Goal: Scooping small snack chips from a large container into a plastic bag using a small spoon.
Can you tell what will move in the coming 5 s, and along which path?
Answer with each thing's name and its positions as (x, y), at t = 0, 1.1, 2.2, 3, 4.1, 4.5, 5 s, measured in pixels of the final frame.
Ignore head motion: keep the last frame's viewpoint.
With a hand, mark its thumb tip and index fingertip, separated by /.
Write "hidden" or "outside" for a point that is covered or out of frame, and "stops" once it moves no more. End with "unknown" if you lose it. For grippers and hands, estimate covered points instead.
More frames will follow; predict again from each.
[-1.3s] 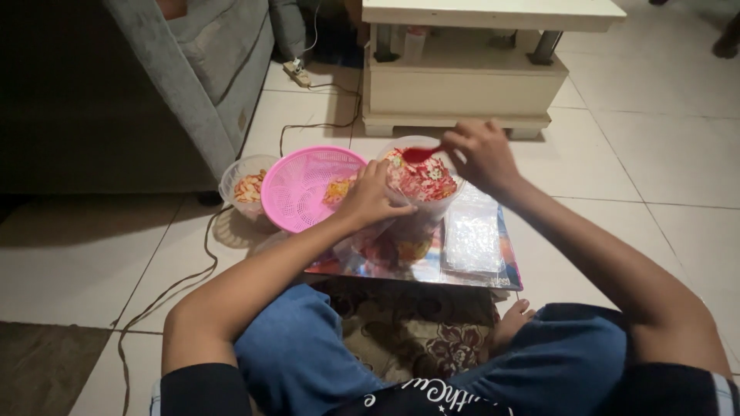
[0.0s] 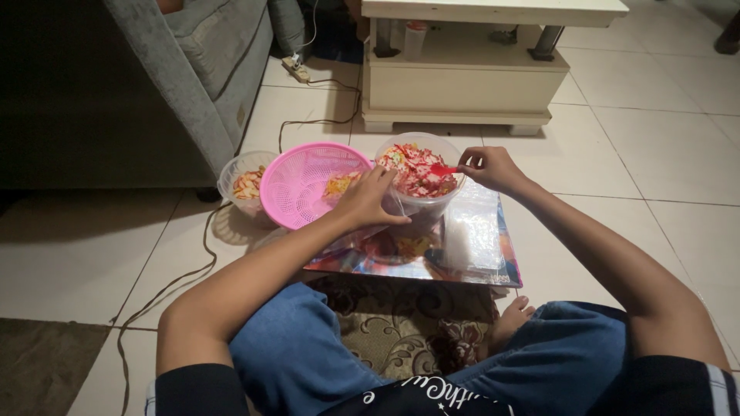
small red spoon: (446, 170) (428, 161) (445, 175) (441, 175) (428, 169) (431, 174) (435, 181)
right hand: (460, 170)/(458, 165) (455, 156)/(446, 157) (464, 173)/(456, 170) (462, 173)/(457, 172) (454, 169)/(444, 163) (453, 165)/(448, 165) (452, 180)/(446, 177)

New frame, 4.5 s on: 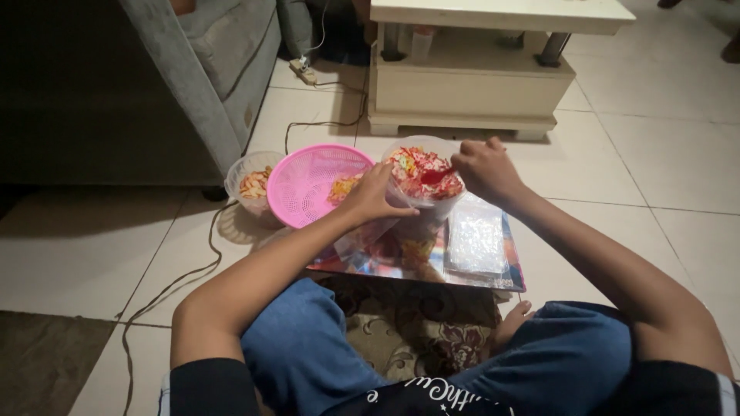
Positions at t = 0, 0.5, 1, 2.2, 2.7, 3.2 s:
right hand: (460, 168)/(455, 168) (458, 183)/(452, 179) (455, 172)/(453, 166) (456, 182)/(454, 178) (461, 178)/(457, 173) (457, 174)/(457, 174)

